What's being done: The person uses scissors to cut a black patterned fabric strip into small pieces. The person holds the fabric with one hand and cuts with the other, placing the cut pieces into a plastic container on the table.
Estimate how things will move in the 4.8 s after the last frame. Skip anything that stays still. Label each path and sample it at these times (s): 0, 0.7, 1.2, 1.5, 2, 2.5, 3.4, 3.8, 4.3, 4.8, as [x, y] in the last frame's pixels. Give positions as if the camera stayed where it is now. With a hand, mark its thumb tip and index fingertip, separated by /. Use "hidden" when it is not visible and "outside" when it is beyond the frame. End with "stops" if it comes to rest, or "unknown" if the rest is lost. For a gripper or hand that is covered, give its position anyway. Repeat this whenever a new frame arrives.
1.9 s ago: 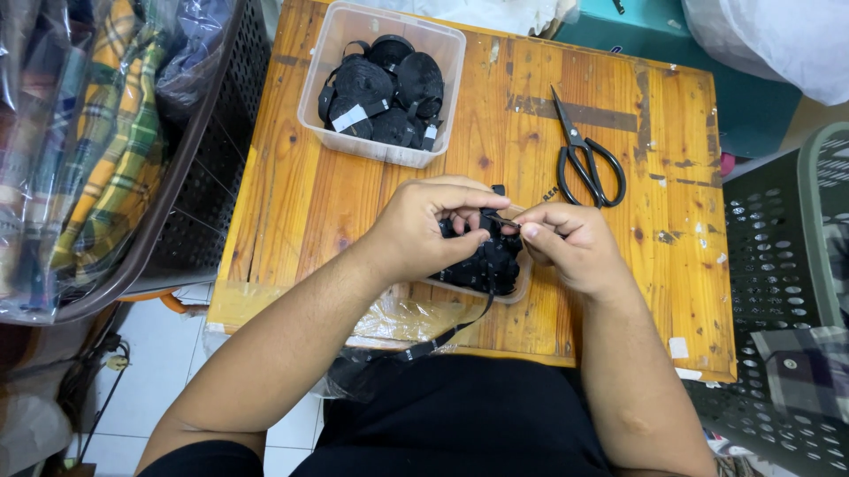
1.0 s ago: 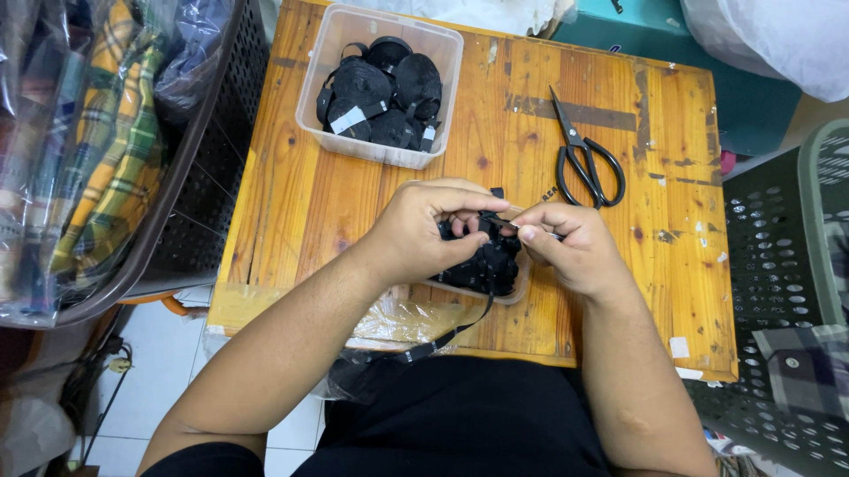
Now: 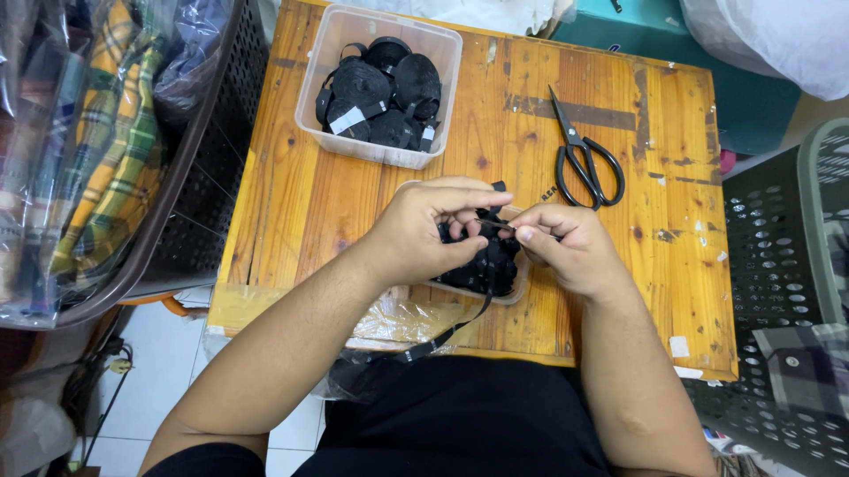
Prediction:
large black scissors: [577, 148] [577, 148] [577, 148] [577, 148] [592, 161] [580, 239] [545, 261] [541, 259] stops
small thread snips: [505, 227] [555, 170] [547, 222] stops
black patterned fabric strip: [486, 302] [486, 298] [467, 291] stops
left hand: [483, 237]/[504, 196] [477, 221]/[493, 200] [478, 230]/[501, 188] [483, 234]/[507, 197] [480, 228]/[505, 189] [463, 214]/[492, 176] [466, 226]/[494, 186] stops
right hand: [520, 227]/[505, 231] [562, 182]/[554, 176] [555, 227]/[566, 221] [578, 184]/[597, 174] [611, 193]/[616, 146] [580, 277]/[562, 224] [537, 285]/[533, 255] [532, 285]/[530, 254] stops

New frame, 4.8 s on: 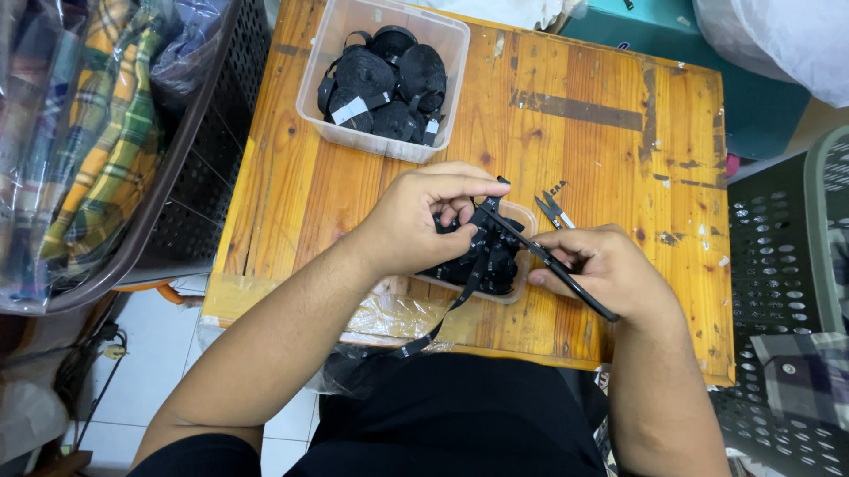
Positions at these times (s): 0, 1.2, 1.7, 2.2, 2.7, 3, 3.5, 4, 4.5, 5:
large black scissors: [545, 258] [547, 262] [544, 261] [544, 261] [554, 266] [560, 266] [561, 275] [555, 274] [548, 271] [545, 268]
left hand: [471, 226]/[501, 190] [470, 226]/[500, 190] [471, 227]/[501, 190] [470, 227]/[503, 191] [477, 211]/[500, 189] [479, 205]/[488, 191] [479, 226]/[499, 189] [476, 235]/[501, 197] stops
right hand: [532, 280]/[530, 254] [535, 290]/[527, 260] [531, 290]/[525, 262] [528, 289]/[526, 263] [555, 325]/[529, 267] [578, 334]/[533, 270] [584, 343]/[537, 275] [565, 340]/[532, 272] [553, 333]/[532, 274] [541, 317]/[534, 271]

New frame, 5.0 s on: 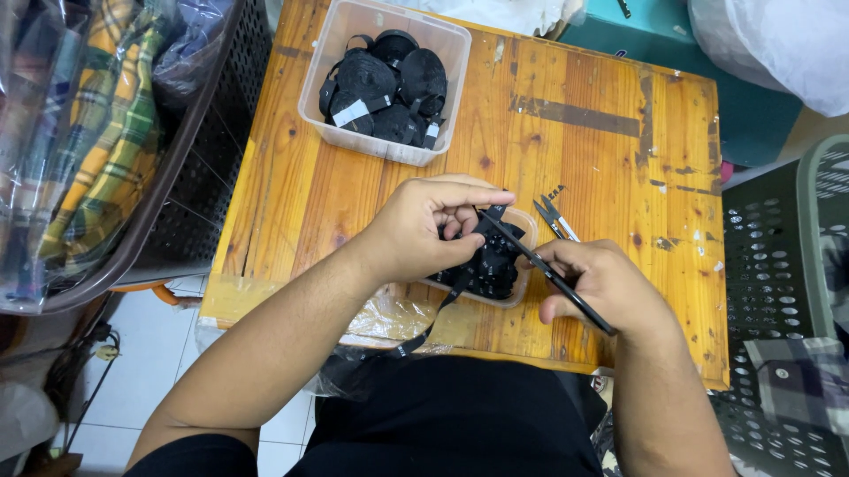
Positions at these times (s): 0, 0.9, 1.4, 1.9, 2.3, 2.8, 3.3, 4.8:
large black scissors: [545, 270] [561, 264] [583, 260] [591, 248] [562, 251] [578, 251] [573, 284] [541, 278]
black patterned fabric strip: [455, 291] [426, 291] [446, 297] [447, 297] [464, 298] [464, 300] stops
left hand: [476, 238]/[504, 197] [483, 203]/[501, 177] [479, 216]/[501, 190] [492, 218]/[494, 206] [473, 207]/[456, 212] [484, 213]/[490, 196] [479, 232]/[499, 198] [480, 251]/[511, 215]
right hand: [540, 319]/[533, 274] [535, 287]/[538, 242] [559, 280]/[568, 231] [561, 278]/[580, 216] [539, 274]/[573, 225] [546, 282]/[572, 223] [565, 342]/[549, 275] [535, 330]/[539, 273]

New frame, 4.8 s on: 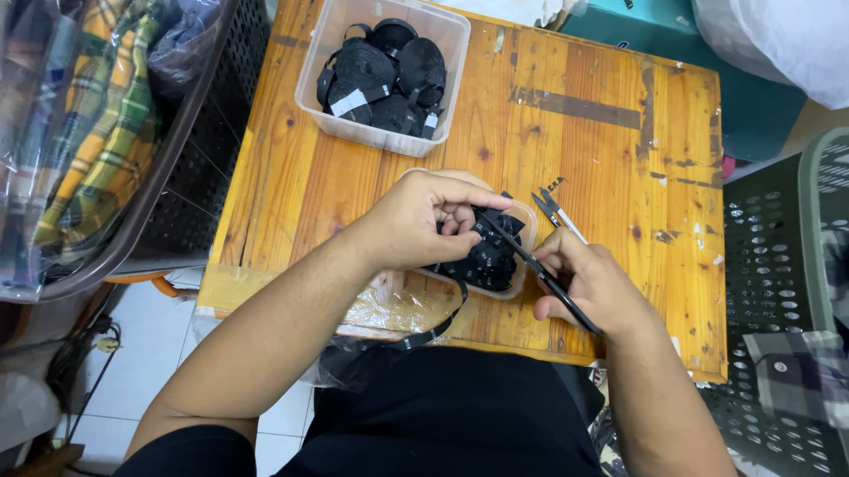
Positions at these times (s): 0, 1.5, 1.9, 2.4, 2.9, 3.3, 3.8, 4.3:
large black scissors: [539, 269] [555, 265] [552, 266] [554, 268] [556, 267] [550, 276] stops
left hand: [476, 240]/[508, 203] [476, 226]/[486, 201] [476, 230]/[495, 193] [487, 221]/[492, 214] [478, 214]/[493, 202] [469, 235]/[493, 206] [471, 235]/[495, 200] [473, 236]/[500, 200]
right hand: [531, 321]/[537, 264] [558, 332]/[548, 251] [548, 329]/[545, 254] [534, 290]/[543, 251] [572, 337]/[543, 264] [564, 346]/[542, 275] [561, 343]/[540, 277] [551, 333]/[540, 272]

